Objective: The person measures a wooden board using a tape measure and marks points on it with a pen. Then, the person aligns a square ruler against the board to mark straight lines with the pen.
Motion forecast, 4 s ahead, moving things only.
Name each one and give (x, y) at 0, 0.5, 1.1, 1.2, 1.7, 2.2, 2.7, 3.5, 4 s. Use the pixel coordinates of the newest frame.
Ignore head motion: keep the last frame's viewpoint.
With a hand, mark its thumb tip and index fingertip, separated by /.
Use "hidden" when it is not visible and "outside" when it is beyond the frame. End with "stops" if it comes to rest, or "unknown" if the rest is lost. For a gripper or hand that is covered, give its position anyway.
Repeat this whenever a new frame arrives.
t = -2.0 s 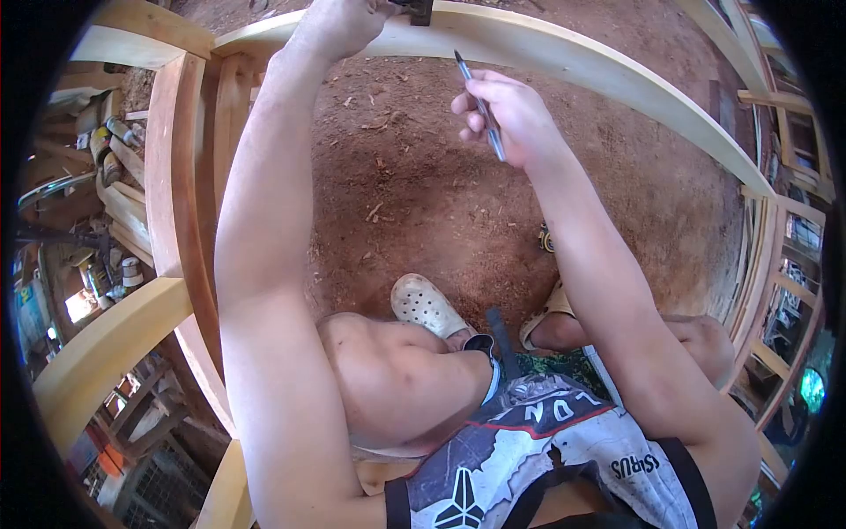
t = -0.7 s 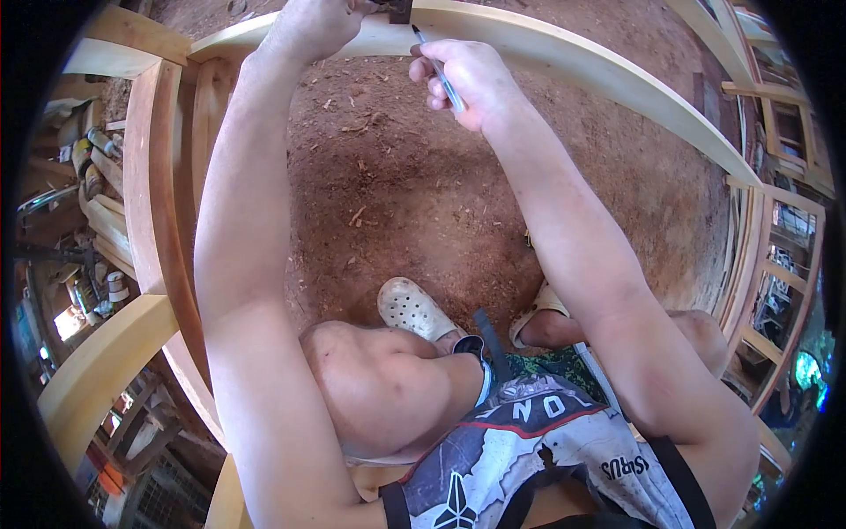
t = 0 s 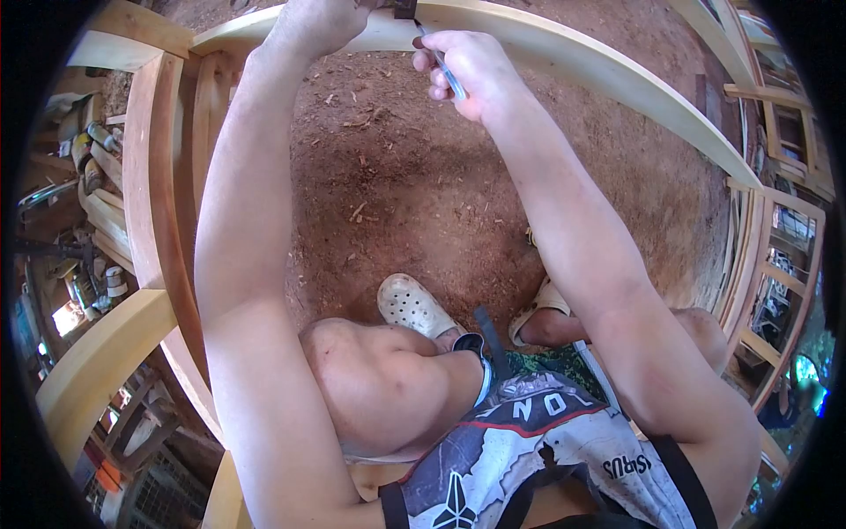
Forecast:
ballpoint pen: (442, 62) (443, 58) (441, 79) (440, 79) (438, 67) (432, 64) (446, 65) (433, 58) (450, 60)
left hand: (370, 1)/(362, 5) (372, 2)/(360, 6) outside/(361, 4) outside/(365, 3) outside/(383, 1) outside/(379, 2) outside/(371, 1) stops
right hand: (424, 40)/(416, 50) (424, 34)/(417, 45) (425, 58)/(419, 68) (427, 63)/(422, 69) (424, 54)/(420, 60) (428, 59)/(417, 56) (435, 54)/(429, 59) (429, 59)/(420, 54) (434, 52)/(433, 55)

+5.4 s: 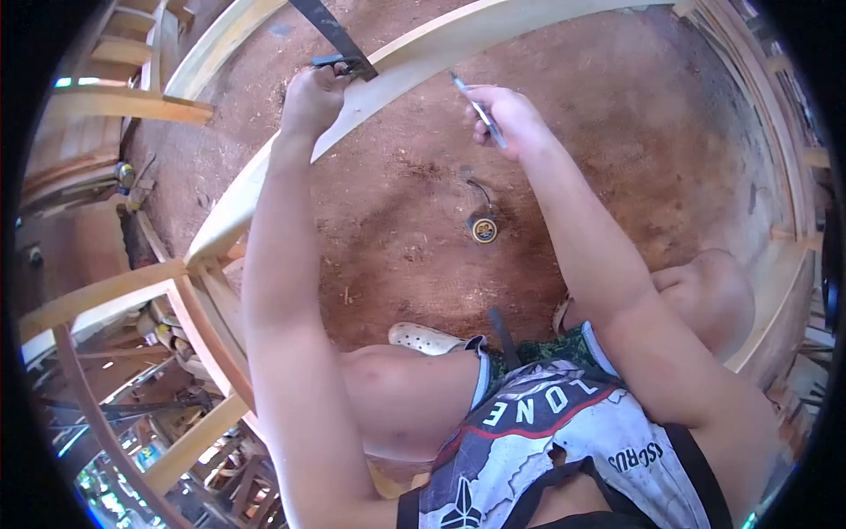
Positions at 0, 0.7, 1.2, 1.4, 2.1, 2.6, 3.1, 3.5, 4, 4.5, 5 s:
metal combination square: (330, 32) (331, 31) (341, 35) (345, 38) (349, 42) (349, 41) (345, 38) (351, 35) (355, 37) (344, 28) (342, 28)
ballpoint pen: (478, 110) (430, 99) (415, 82) (414, 84) (413, 81) (413, 82) (419, 82) (419, 94) (413, 88) (408, 88) (418, 79)
left hand: (346, 77)/(339, 80) (350, 75)/(343, 76) (348, 76)/(342, 81) (349, 76)/(342, 82) (354, 71)/(343, 79) (350, 75)/(344, 80) (350, 75)/(343, 80) (356, 66)/(347, 74) (359, 65)/(350, 72) (360, 65)/(350, 72) (354, 68)/(348, 72)
right hand: (471, 89)/(460, 88) (413, 91)/(417, 97) (397, 78)/(405, 82) (392, 76)/(401, 83) (394, 74)/(404, 81) (397, 79)/(402, 82) (401, 76)/(408, 82) (423, 96)/(415, 100) (411, 89)/(405, 89) (402, 88)/(403, 84) (413, 79)/(410, 78)

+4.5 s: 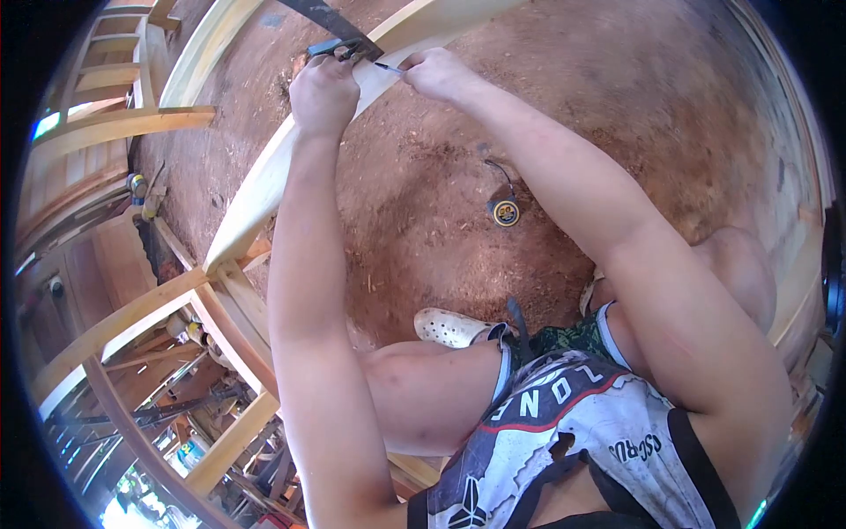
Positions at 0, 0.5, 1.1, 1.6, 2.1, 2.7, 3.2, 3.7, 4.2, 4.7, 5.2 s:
metal combination square: (328, 22) (326, 22) (327, 20) (298, 12) outside outside stops
ballpoint pen: (408, 74) (418, 65) (408, 74) (442, 60) (663, 6) (612, 16) outside (640, 8) outside outside outside
left hand: (352, 59)/(343, 67) (346, 63)/(341, 68) (346, 62)/(341, 68) (337, 53)/(331, 59) outside outside outside outside outside outside outside
right hand: (402, 76)/(403, 70) (412, 66)/(409, 63) (407, 75)/(402, 69) (440, 62)/(432, 58) outside (613, 6)/outside outside outside outside outside outside

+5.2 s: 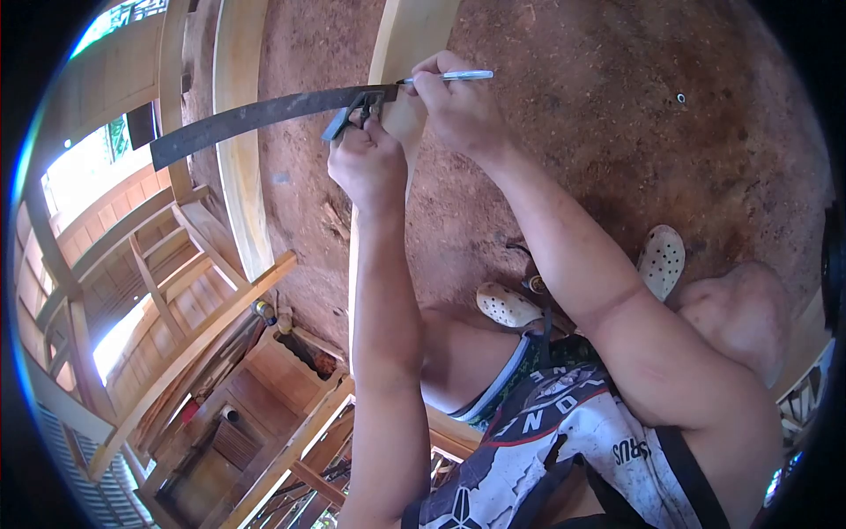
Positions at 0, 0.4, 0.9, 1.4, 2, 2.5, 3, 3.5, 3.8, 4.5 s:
ballpoint pen: (446, 77) (443, 77) (442, 76) (468, 74) (458, 99) (457, 98) (456, 109) (458, 98) (457, 99) hidden
right hand: (427, 74)/(418, 78) (424, 76)/(416, 78) (422, 75)/(415, 77) (448, 67)/(434, 71) (450, 88)/(432, 84) (449, 87)/(431, 84) (445, 95)/(427, 93) (449, 87)/(431, 84) (449, 86)/(431, 83) unknown

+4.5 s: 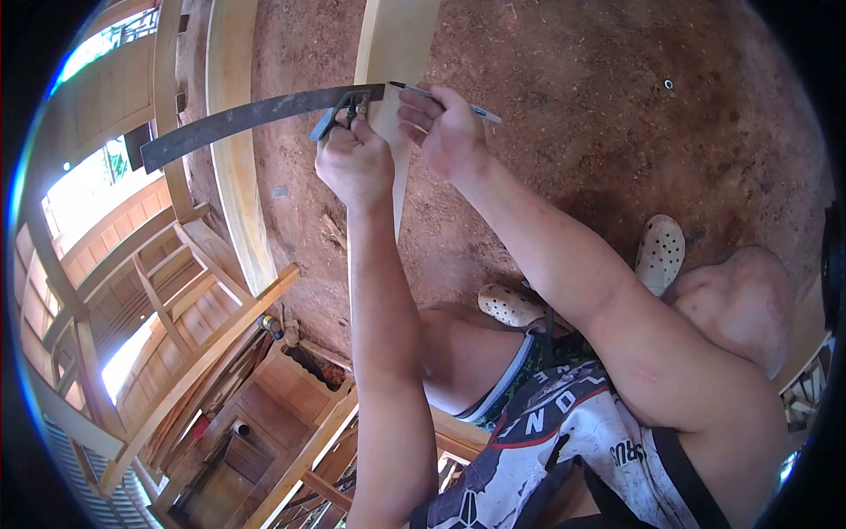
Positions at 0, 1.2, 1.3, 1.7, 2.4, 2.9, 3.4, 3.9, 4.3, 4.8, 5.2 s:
metal combination square: (270, 111) (212, 159) (189, 181) (179, 188) (238, 114) outside outside outside stops
ballpoint pen: hidden (484, 115) (494, 171) (528, 269) (515, 93) (543, 3) (575, 9) (552, 6) outside outside outside
black and yellow tape measure: (529, 282) (529, 282) (529, 282) (530, 228) (522, 106) outside (592, 2) (593, 9) (594, 15) (595, 22) (595, 22)
left hand: (355, 121)/(358, 132) (286, 134)/(288, 134) (261, 146)/(267, 145) (238, 144)/(265, 148) (267, 99)/(295, 105) outside outside outside outside stops

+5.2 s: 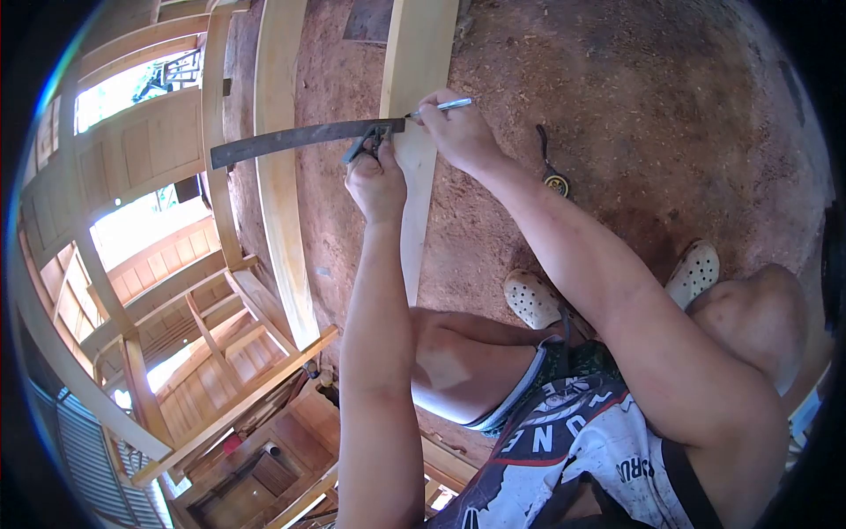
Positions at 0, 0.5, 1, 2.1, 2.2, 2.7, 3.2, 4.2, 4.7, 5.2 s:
ballpoint pen: (440, 107) (434, 109) (441, 108) (457, 119) stops
right hand: (426, 105)/(423, 110) (417, 108)/(418, 113) (428, 105)/(427, 111) (454, 110)/(441, 113) stops

